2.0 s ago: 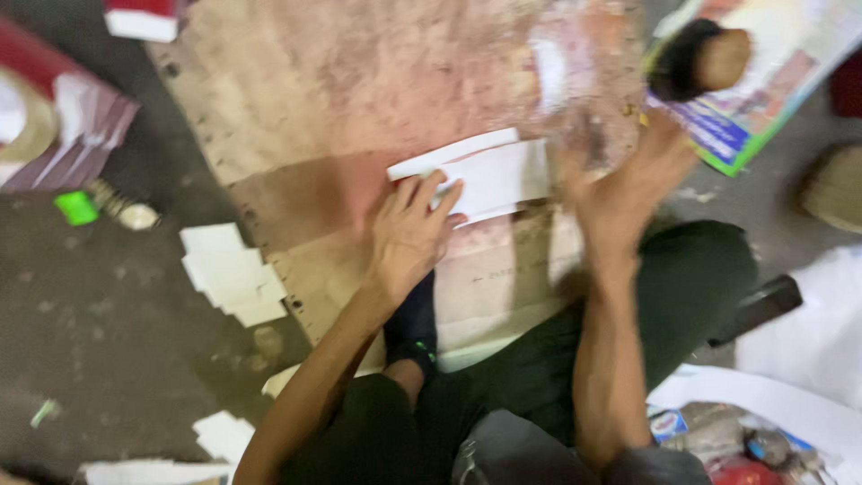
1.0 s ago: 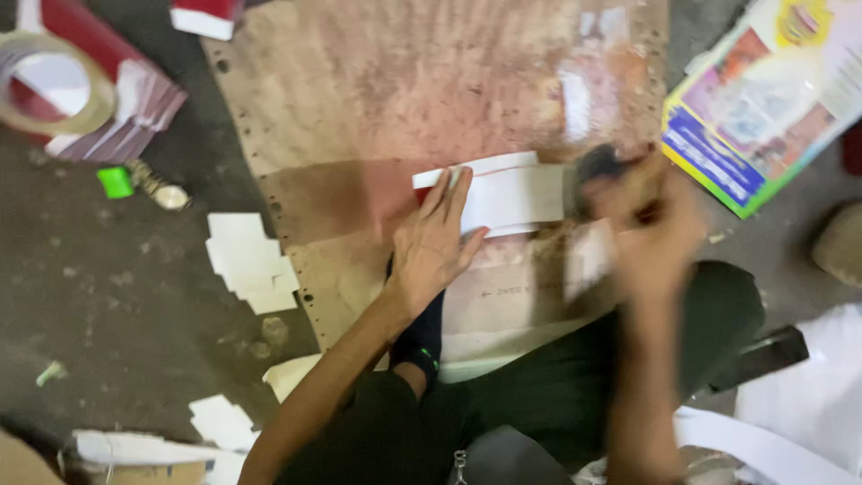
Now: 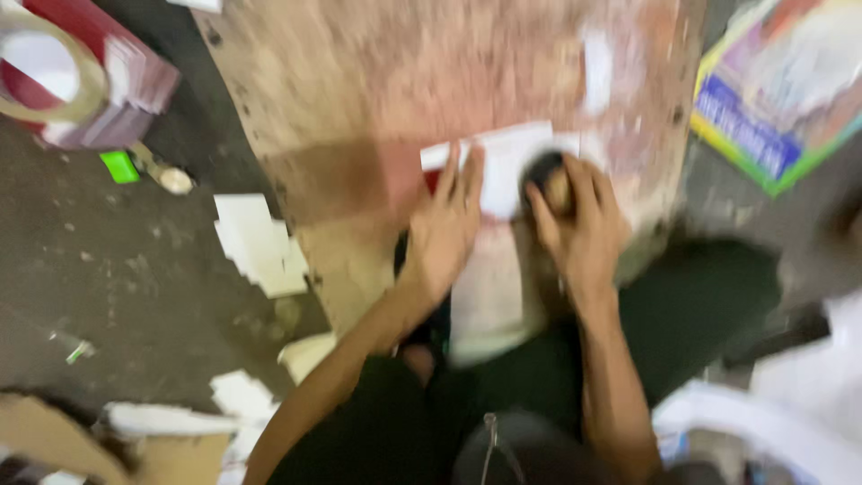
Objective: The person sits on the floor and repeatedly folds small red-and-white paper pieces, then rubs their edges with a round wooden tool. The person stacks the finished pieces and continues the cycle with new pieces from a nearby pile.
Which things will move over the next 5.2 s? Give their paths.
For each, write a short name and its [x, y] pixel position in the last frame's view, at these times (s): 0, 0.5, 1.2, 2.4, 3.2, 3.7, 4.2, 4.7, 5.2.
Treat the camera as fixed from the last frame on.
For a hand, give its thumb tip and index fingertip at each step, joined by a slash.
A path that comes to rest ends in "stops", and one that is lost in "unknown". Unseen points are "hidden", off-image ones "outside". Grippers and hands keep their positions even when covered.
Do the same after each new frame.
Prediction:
round wooden tool with dark end: [551, 185] [587, 192] [518, 209] [587, 224] [644, 217] [741, 129] stops
stack of red-and-white paper pieces: [498, 168] [483, 164] [502, 173] [499, 195] [506, 205] [514, 196] [509, 202] [525, 175] [488, 226]
left hand: [482, 221]/[488, 165] [461, 211]/[498, 174] [483, 224]/[467, 142] [470, 239]/[510, 208] [488, 239]/[485, 201] [475, 210]/[489, 179] [431, 179]/[432, 115] [504, 187]/[537, 98] [479, 239]/[465, 206]
right hand: [534, 186]/[571, 154] [566, 205]/[594, 165] [503, 196]/[532, 160] [568, 226]/[616, 204] [613, 196]/[646, 187] [496, 238]/[549, 171] [504, 237]/[545, 169] [523, 208]/[563, 199] [519, 256]/[530, 239]

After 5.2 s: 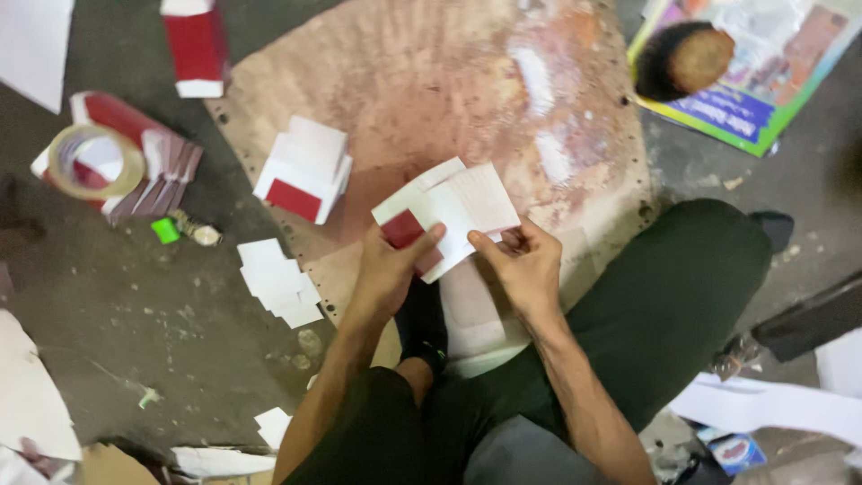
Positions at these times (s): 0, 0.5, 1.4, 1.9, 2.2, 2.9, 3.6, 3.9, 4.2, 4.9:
stack of red-and-white paper pieces: [444, 216] [429, 237] [386, 222] [407, 210] [426, 233] [428, 249] [430, 258] [401, 235] [422, 250] [419, 236]
left hand: [433, 227]/[423, 201] [416, 264]/[421, 233] [394, 267]/[394, 223] [391, 246]/[392, 230] [398, 266]/[400, 250] [406, 253]/[402, 239] [408, 256]/[401, 246] [398, 267]/[395, 246] [412, 269]/[395, 247] [404, 262]/[396, 247]
right hand: [479, 239]/[487, 222] [445, 245]/[460, 229] [451, 257]/[455, 239] [448, 254]/[447, 240] [453, 273]/[446, 256] [454, 257]/[447, 246] [455, 261]/[455, 242] [453, 265]/[449, 253] stops

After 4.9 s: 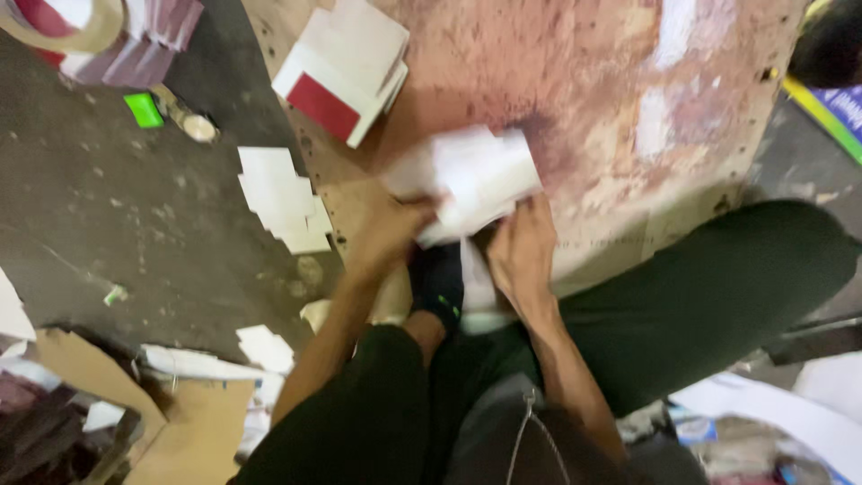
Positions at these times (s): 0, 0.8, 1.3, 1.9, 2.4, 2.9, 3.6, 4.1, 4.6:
stack of red-and-white paper pieces: [469, 182] [468, 206] [456, 184] [462, 191] [444, 169] [448, 169] [445, 147] [443, 144] [445, 152]
left hand: [442, 209]/[433, 188] [448, 206]/[439, 185] [444, 199]/[436, 182] [433, 193]/[427, 173] [413, 195]/[398, 160] [414, 185]/[408, 158] [423, 173]/[413, 159] [422, 167]/[401, 142] [419, 167]/[407, 139]
right hand: [507, 223]/[509, 209] [507, 213]/[511, 188] [506, 214]/[506, 190] [494, 222]/[497, 200] [507, 264]/[517, 238] [490, 214]/[489, 192] [492, 203]/[490, 183] [484, 189]/[485, 168] [482, 188]/[484, 164]

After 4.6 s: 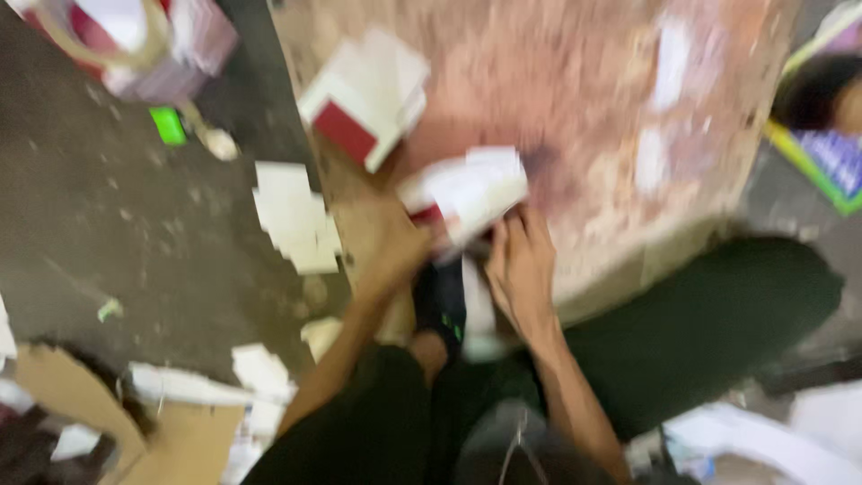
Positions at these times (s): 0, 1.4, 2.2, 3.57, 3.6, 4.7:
stack of red-and-white paper pieces: [465, 197] [452, 189] [449, 220] [453, 186] [473, 221] [478, 230]
left hand: [440, 208]/[429, 184] [442, 213]/[430, 192] [428, 212]/[412, 206] [454, 226]/[437, 201] [458, 227]/[438, 199] [458, 210]/[444, 198]
right hand: [498, 230]/[500, 209] [501, 241]/[505, 217] [516, 311]/[514, 284] [499, 262]/[504, 241] [501, 257]/[504, 237] [499, 250]/[506, 228]

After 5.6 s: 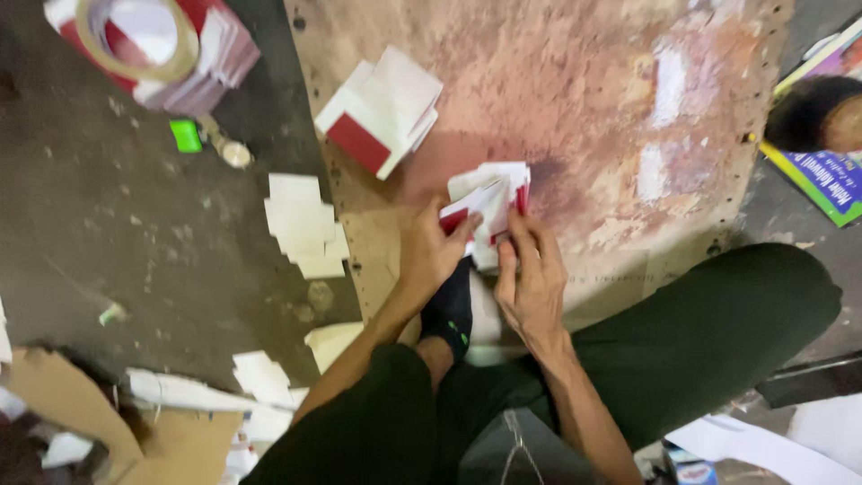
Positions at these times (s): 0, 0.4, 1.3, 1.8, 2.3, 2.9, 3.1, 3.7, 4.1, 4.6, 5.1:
stack of red-and-white paper pieces: [478, 207] [479, 205] [468, 198] [450, 198] [488, 213] [481, 199] [441, 195] [475, 204] [509, 213] stops
stack of red-and-white paper pieces: [380, 113] [380, 113] [380, 113] [380, 113] [380, 113] [380, 113] [380, 113] [375, 139] [464, 228] [452, 200] [472, 209]
left hand: [462, 206]/[451, 189] [466, 206]/[442, 190] [467, 203]/[451, 190] [454, 200]/[438, 192] [482, 221]/[468, 192] [484, 238]/[483, 186] [477, 240]/[466, 182] [384, 152]/[369, 136] [445, 234]/[450, 210] [435, 224]/[426, 188] [458, 225]/[453, 204]
right hand: [498, 238]/[505, 213] [513, 229]/[522, 219] [504, 231]/[517, 222] [489, 246]/[503, 217] [510, 236]/[509, 219] [495, 195]/[496, 167] [469, 139]/[481, 114] [431, 148]/[452, 119] [495, 208]/[500, 200] [478, 247]/[517, 205] [520, 232]/[515, 226]

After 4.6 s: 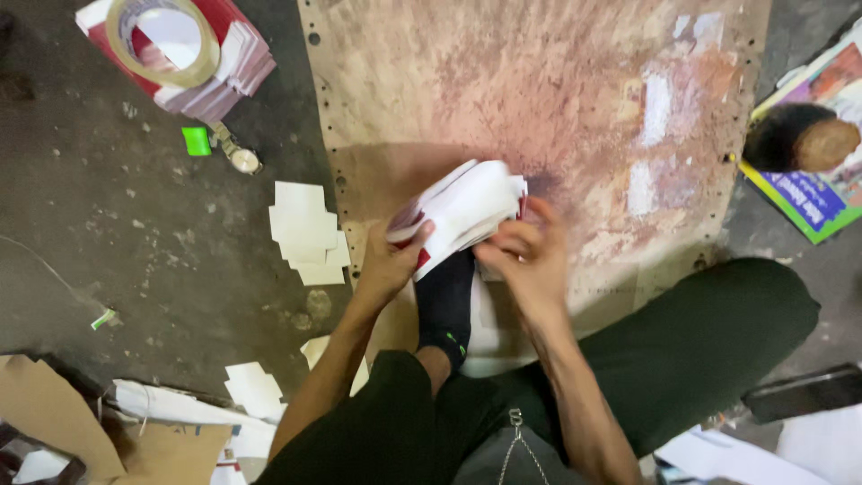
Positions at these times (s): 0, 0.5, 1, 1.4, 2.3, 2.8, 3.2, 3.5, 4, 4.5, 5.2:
stack of red-and-white paper pieces: [455, 213] [475, 221] [479, 233] [456, 216] [415, 201] [472, 234] [461, 229] [463, 230] [481, 250] [479, 243] [443, 202]
left hand: [436, 238]/[428, 205] [459, 239]/[453, 220] [449, 225]/[445, 200] [428, 221]/[412, 192] [412, 218]/[417, 209] [439, 237]/[433, 218] [423, 233]/[421, 223] [429, 237]/[429, 210] [451, 252]/[452, 224] [442, 238]/[438, 226] [438, 238]/[436, 211]
right hand: [479, 259]/[515, 220] [517, 245]/[512, 240] [515, 245]/[512, 226] [501, 259]/[512, 234] [499, 241]/[502, 224] [498, 264]/[512, 243] [506, 252]/[515, 244] [520, 236]/[537, 214] [523, 260]/[523, 236] [506, 254]/[506, 231] [489, 263]/[495, 246]

